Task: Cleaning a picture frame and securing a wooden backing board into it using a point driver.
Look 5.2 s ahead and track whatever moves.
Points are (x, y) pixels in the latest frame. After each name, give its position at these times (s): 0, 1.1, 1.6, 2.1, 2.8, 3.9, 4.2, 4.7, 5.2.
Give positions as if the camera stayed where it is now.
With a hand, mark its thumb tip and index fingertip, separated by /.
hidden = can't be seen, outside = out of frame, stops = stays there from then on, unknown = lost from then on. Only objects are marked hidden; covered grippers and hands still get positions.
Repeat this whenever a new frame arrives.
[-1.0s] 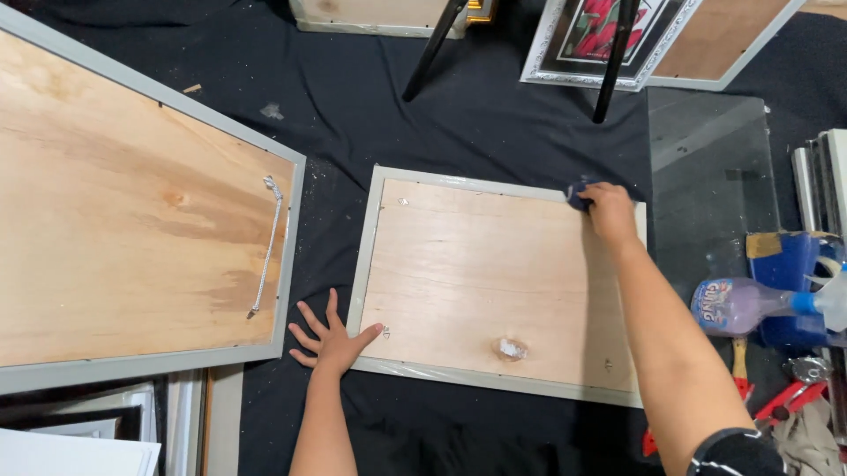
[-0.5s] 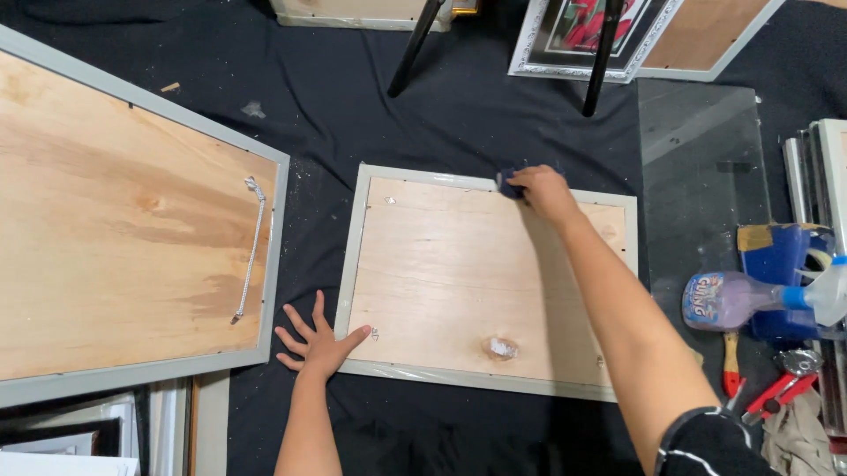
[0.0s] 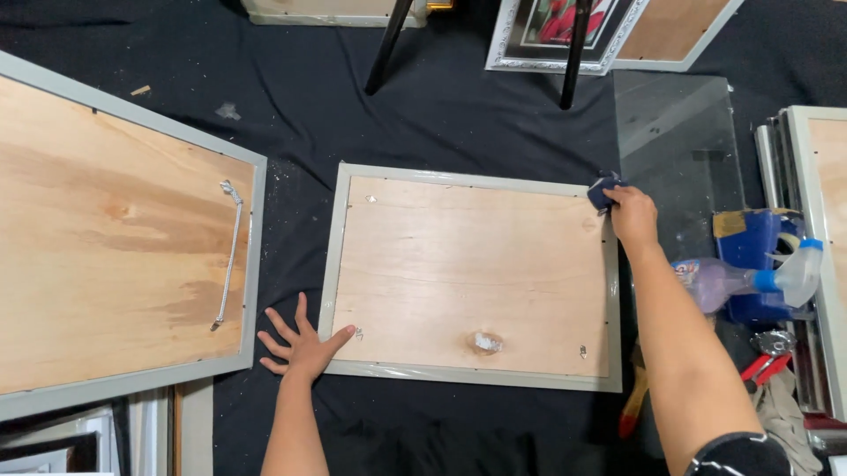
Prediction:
dark blue cloth: (603, 193) (618, 293) (609, 394) (537, 388) (644, 331) stops
red utility knife: hidden (686, 447) (686, 447) (686, 447) (672, 397) (603, 368) (612, 366) (598, 373) (619, 342)
left hand: (353, 323)/(300, 293) (357, 321)/(306, 291) (359, 320)/(307, 290) (357, 318)/(309, 290) (411, 362)/(393, 341) (409, 367)/(379, 332) (337, 342)/(305, 326) (348, 341)/(307, 338) (358, 333)/(301, 323)
right hand: (617, 203)/(602, 189) (626, 304)/(614, 288) (624, 369)/(612, 360) (561, 383)/(546, 368) (662, 365)/(677, 360) (582, 351)/(594, 340) (593, 354)/(610, 343) (586, 364)/(595, 345) (594, 330)/(606, 326)

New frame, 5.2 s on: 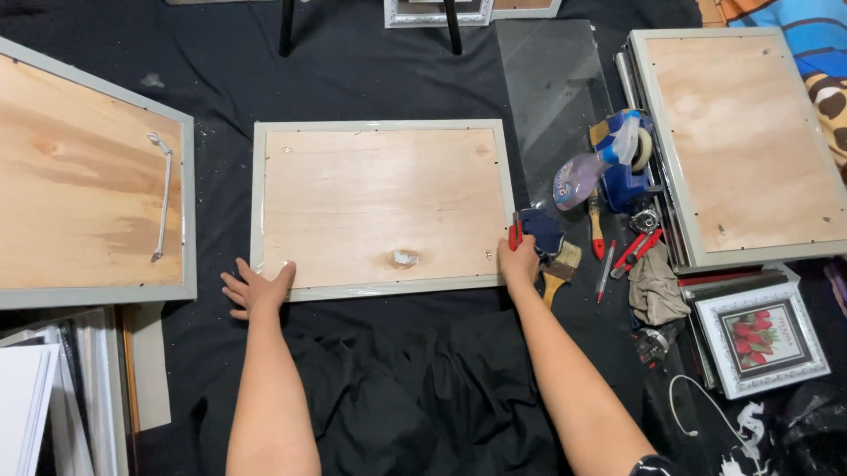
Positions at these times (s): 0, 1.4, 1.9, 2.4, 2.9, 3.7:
red utility knife: (515, 234) (504, 218) (506, 218) (516, 205) (482, 176) (469, 174)
left hand: (290, 261)/(238, 262) (296, 264)/(244, 268) (296, 265)/(244, 267) (298, 263)/(246, 267) (309, 257)/(254, 250) (307, 255)/(253, 249)
right hand: (504, 239)/(517, 238) (505, 234)/(516, 236) (509, 233)/(517, 236) (513, 218)/(529, 209) (479, 189)/(498, 181) (473, 169)/(493, 173)

